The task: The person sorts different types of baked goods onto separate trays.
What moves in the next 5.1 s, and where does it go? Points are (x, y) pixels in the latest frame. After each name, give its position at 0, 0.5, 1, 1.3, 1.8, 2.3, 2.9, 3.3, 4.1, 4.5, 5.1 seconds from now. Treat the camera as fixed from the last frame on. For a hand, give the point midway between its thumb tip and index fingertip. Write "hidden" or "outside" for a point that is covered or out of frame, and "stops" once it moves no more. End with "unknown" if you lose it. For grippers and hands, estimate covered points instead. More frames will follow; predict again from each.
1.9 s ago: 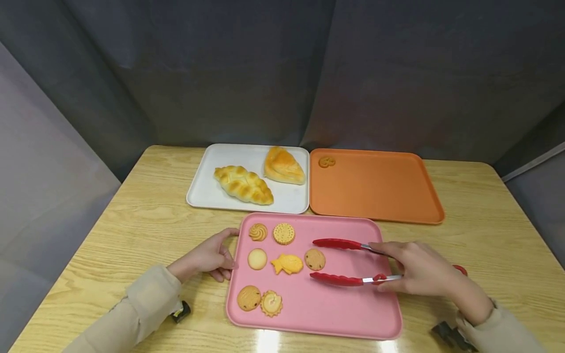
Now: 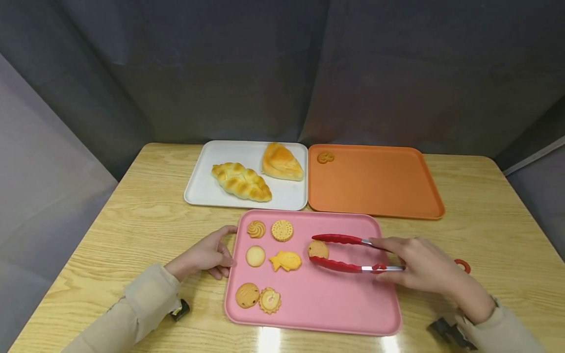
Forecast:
red kitchen tongs: (371, 255) (373, 243) (372, 228) (373, 216) (370, 200) (366, 189) (360, 182) (357, 184) (371, 192) (375, 203) (372, 222)
small chocolate chip cookie: (319, 251) (321, 238) (321, 222) (323, 210) (325, 188) (325, 176) (324, 170) (324, 173) stops
right hand: (375, 258) (380, 246) (380, 232) (381, 222) (381, 205) (375, 193) (369, 185) (367, 187) (379, 195) (384, 207) (382, 226)

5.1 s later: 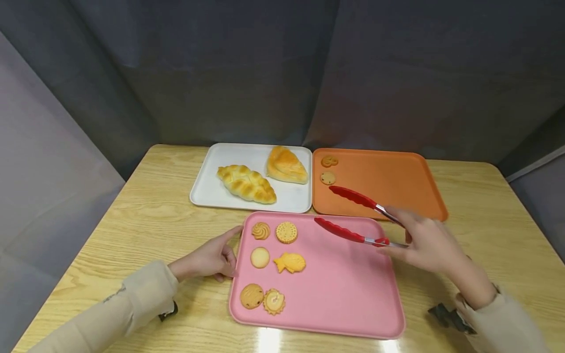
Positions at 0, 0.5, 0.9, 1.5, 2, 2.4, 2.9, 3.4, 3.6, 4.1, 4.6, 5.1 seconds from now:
red kitchen tongs: (376, 225) (371, 250) (365, 261) (352, 263) (349, 263) (353, 258) (362, 249) (376, 232) (380, 225) (382, 216) (380, 212) (379, 212)
fish-shaped cookie: (290, 263) (290, 263) (290, 263) (290, 263) (288, 260) (291, 251) (302, 237) (321, 215) (326, 207) (331, 196) stops
right hand: (386, 228) (380, 253) (374, 263) (356, 266) (353, 265) (358, 260) (369, 252) (384, 236) (389, 231) (390, 221) (387, 216) (386, 215)

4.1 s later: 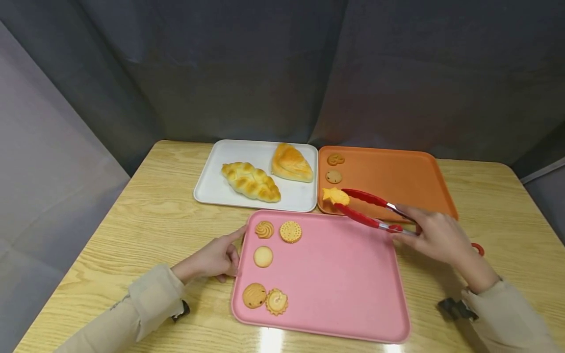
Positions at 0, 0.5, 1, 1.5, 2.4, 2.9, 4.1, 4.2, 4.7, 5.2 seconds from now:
red kitchen tongs: (389, 218) (387, 213) (385, 213) (386, 212) (381, 228) (369, 234) (341, 236) (341, 236) (343, 237) (352, 234)
round dotted sandwich biscuit: (290, 231) (290, 231) (290, 231) (290, 231) (290, 231) (290, 231) (290, 231) (293, 231) (295, 231) (302, 226)
right hand: (398, 223) (395, 217) (393, 217) (394, 216) (389, 231) (376, 238) (347, 239) (347, 238) (350, 240) (357, 237)

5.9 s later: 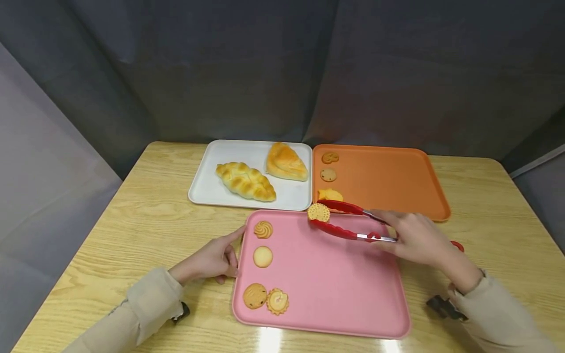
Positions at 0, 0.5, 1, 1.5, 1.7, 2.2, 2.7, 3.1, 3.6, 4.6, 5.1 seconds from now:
red kitchen tongs: (368, 226) (384, 217) (396, 207) (402, 192) (402, 188) (393, 178) (389, 173) (386, 172) (383, 172) (403, 191) (403, 203)
round dotted sandwich biscuit: (319, 213) (336, 201) (351, 189) (360, 174) (362, 169) (357, 160) (356, 157) stops
right hand: (376, 228) (392, 220) (404, 211) (410, 196) (410, 191) (400, 184) (396, 179) (392, 177) (389, 178) (411, 195) (411, 208)

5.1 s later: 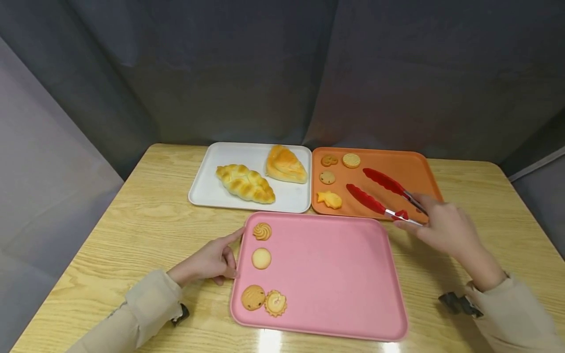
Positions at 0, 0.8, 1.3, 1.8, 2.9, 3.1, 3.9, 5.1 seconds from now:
red kitchen tongs: (401, 205) (373, 216) (354, 219) (334, 222) (305, 233) (304, 233) (308, 229) (327, 224)
swirl butter cookie: (262, 231) (262, 231) (262, 231) (262, 231) (262, 231) (262, 231) (264, 227) (279, 215)
right hand: (409, 210) (380, 220) (362, 222) (341, 224) (311, 234) (311, 234) (316, 233) (334, 227)

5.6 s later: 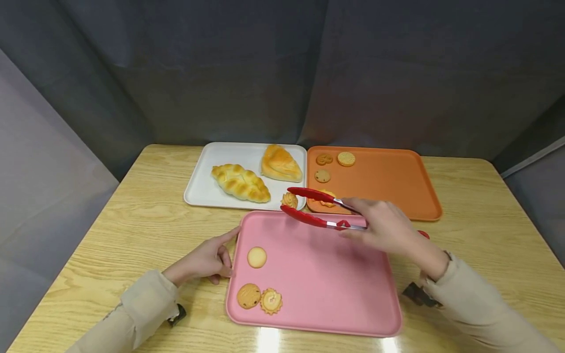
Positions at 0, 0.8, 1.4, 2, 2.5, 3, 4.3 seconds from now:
red kitchen tongs: (339, 214) (371, 201) (385, 197) (384, 191) (381, 188) (378, 189) (373, 218)
swirl butter cookie: (290, 201) (324, 181) (341, 175) (346, 173) (345, 171) (345, 175) (343, 176)
right hand: (347, 217) (379, 207) (392, 201) (394, 195) (389, 194) (387, 194) (380, 221)

